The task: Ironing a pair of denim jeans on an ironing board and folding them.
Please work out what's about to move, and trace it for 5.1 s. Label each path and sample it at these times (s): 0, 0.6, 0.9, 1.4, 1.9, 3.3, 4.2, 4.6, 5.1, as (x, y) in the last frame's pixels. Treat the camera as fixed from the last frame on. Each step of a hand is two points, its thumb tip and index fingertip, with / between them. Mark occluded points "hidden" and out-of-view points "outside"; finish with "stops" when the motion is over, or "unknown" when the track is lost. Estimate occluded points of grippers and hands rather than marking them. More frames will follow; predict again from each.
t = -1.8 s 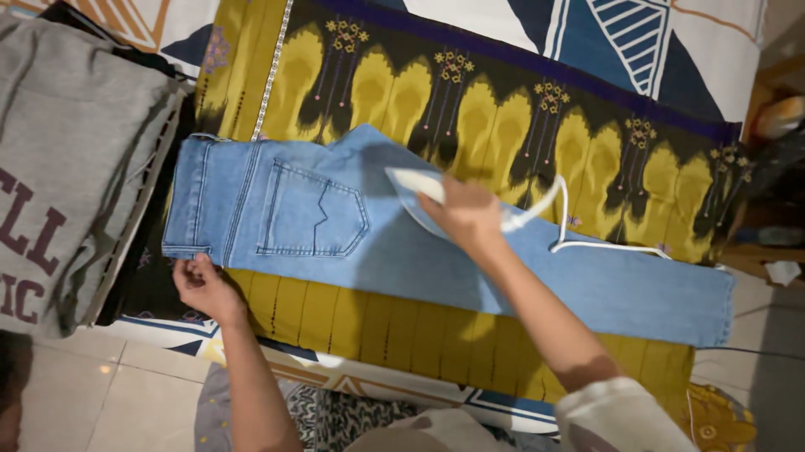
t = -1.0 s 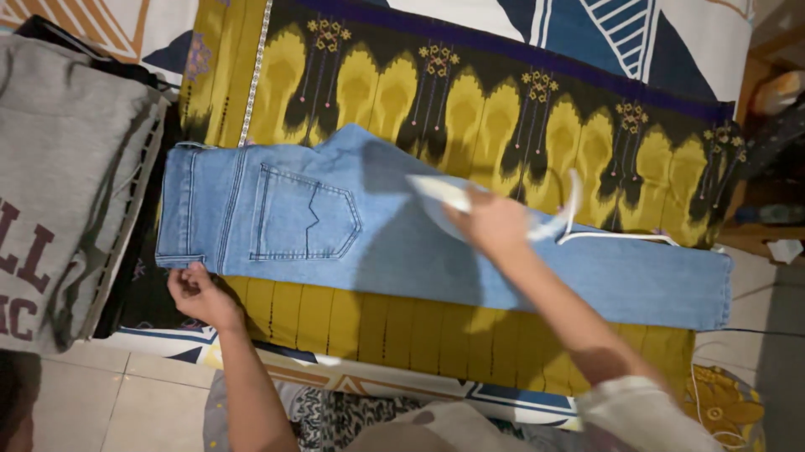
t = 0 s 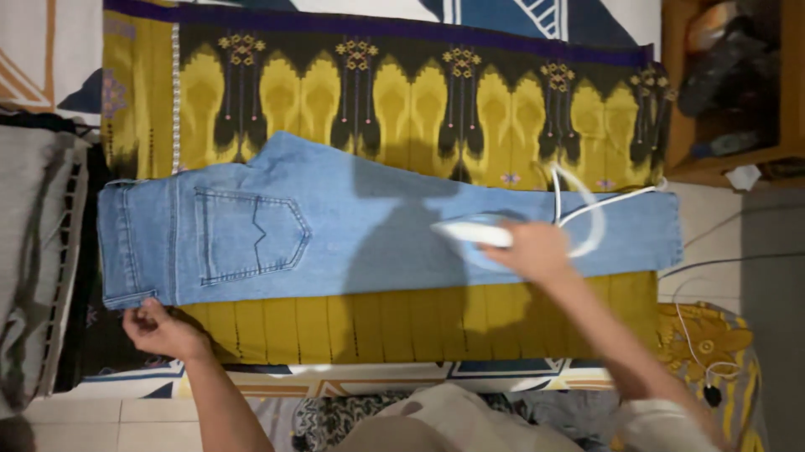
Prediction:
blue and white clothes iron: (494, 239) (474, 256) (514, 251) (658, 242) (635, 232) (546, 208) (468, 223) (456, 244) (359, 254)
left hand: (146, 298)/(136, 301) (157, 298)/(132, 299) (295, 286)/(262, 288) (352, 280)/(343, 285) (351, 281)/(342, 289) (352, 281)/(345, 283) (353, 283)/(347, 285) (299, 287)/(290, 296) (247, 290)/(247, 300)
right hand: (480, 251)/(501, 235) (460, 269)/(480, 253) (492, 257)/(513, 251) (658, 241)/(679, 236) (626, 233)/(643, 225) (524, 211)/(552, 210) (444, 223)/(469, 217) (439, 248)/(465, 243) (340, 262)/(359, 247)

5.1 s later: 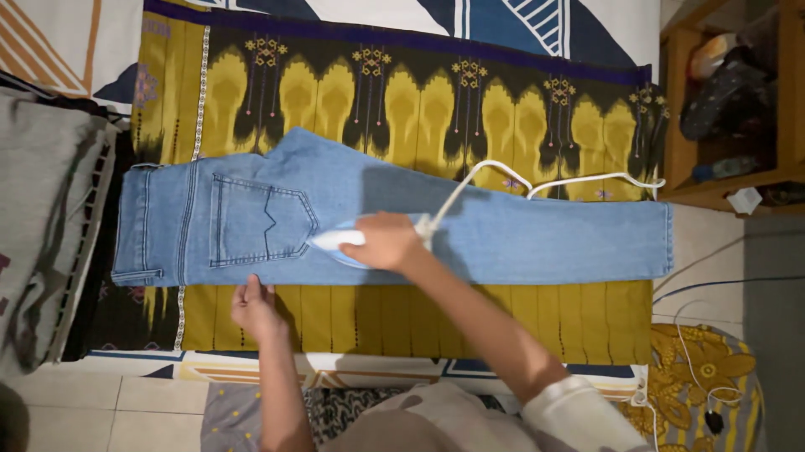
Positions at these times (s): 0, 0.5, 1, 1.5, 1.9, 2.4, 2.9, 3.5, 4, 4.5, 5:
light blue denim jeans: (362, 210) (362, 210) (362, 210) (362, 210) (362, 210) (362, 210) (362, 210) (367, 230) (363, 234) (431, 233) (473, 247)
blue and white clothes iron: (361, 241) (380, 244) (318, 232) (510, 235) (591, 210) (579, 119) (579, 147) stops
left hand: (251, 277)/(251, 286) (253, 282)/(251, 281) (250, 279)/(250, 279) (257, 269)/(248, 271) (256, 271)/(248, 271) (254, 271)/(246, 278) (248, 268)/(241, 271) (210, 263)/(220, 248) (230, 267)/(216, 260) (310, 291)/(295, 279) (369, 274)/(383, 272)
right hand: (342, 248)/(362, 237) (365, 251)/(389, 241) (290, 234)/(319, 227) (499, 234)/(520, 230) (586, 209)/(605, 197) (547, 148)/(560, 129) (560, 209)/(564, 187) (448, 293)/(443, 259) (622, 272)/(639, 271) (735, 274)/(734, 259) (636, 262)/(682, 256)

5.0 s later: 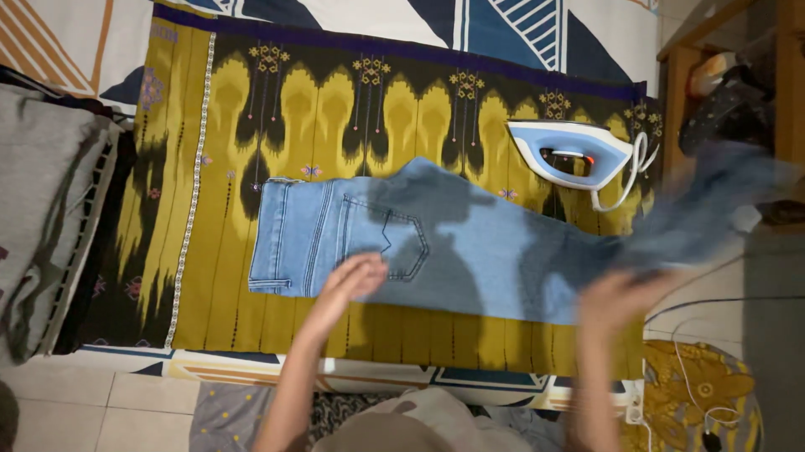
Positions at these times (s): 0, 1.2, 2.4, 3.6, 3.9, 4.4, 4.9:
light blue denim jeans: (472, 249) (420, 248) (413, 243) stops
blue and white clothes iron: (571, 152) (571, 152) (571, 152) (571, 152) (571, 152) (579, 148) (536, 236)
left hand: (367, 266)/(380, 267) (360, 247)/(352, 208) (345, 226)/(337, 230) (367, 242)/(361, 216) (366, 246)/(361, 215) stops
right hand: (632, 267)/(677, 262) (515, 301)/(523, 279) (563, 215)/(556, 206) (509, 240)/(531, 218) (505, 239)/(529, 214) (559, 177)/(566, 166) (524, 236)/(545, 220)

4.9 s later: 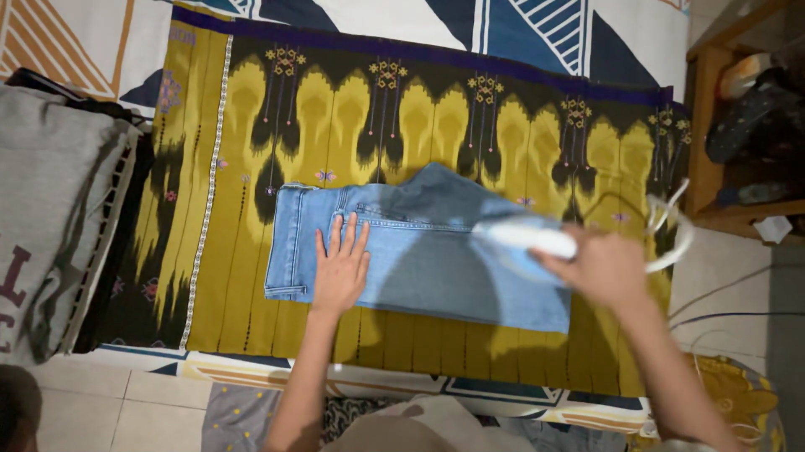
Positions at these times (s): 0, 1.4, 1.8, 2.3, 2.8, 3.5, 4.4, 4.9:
blue and white clothes iron: (547, 249) (485, 276) (408, 281) (479, 277) (486, 264) (569, 273) (582, 164) (595, 170)
left hand: (367, 254)/(365, 223) (320, 270)/(295, 241) (294, 266)/(284, 245) (339, 263)/(336, 241) (333, 264)/(331, 239) (328, 266)/(323, 239) stops
right hand: (535, 250)/(557, 232) (469, 279)/(490, 271) (395, 294)/(419, 281) (462, 287)/(485, 276) (473, 274)/(496, 264) (554, 274)/(579, 260) (548, 185)/(559, 166) (563, 194)/(570, 184)

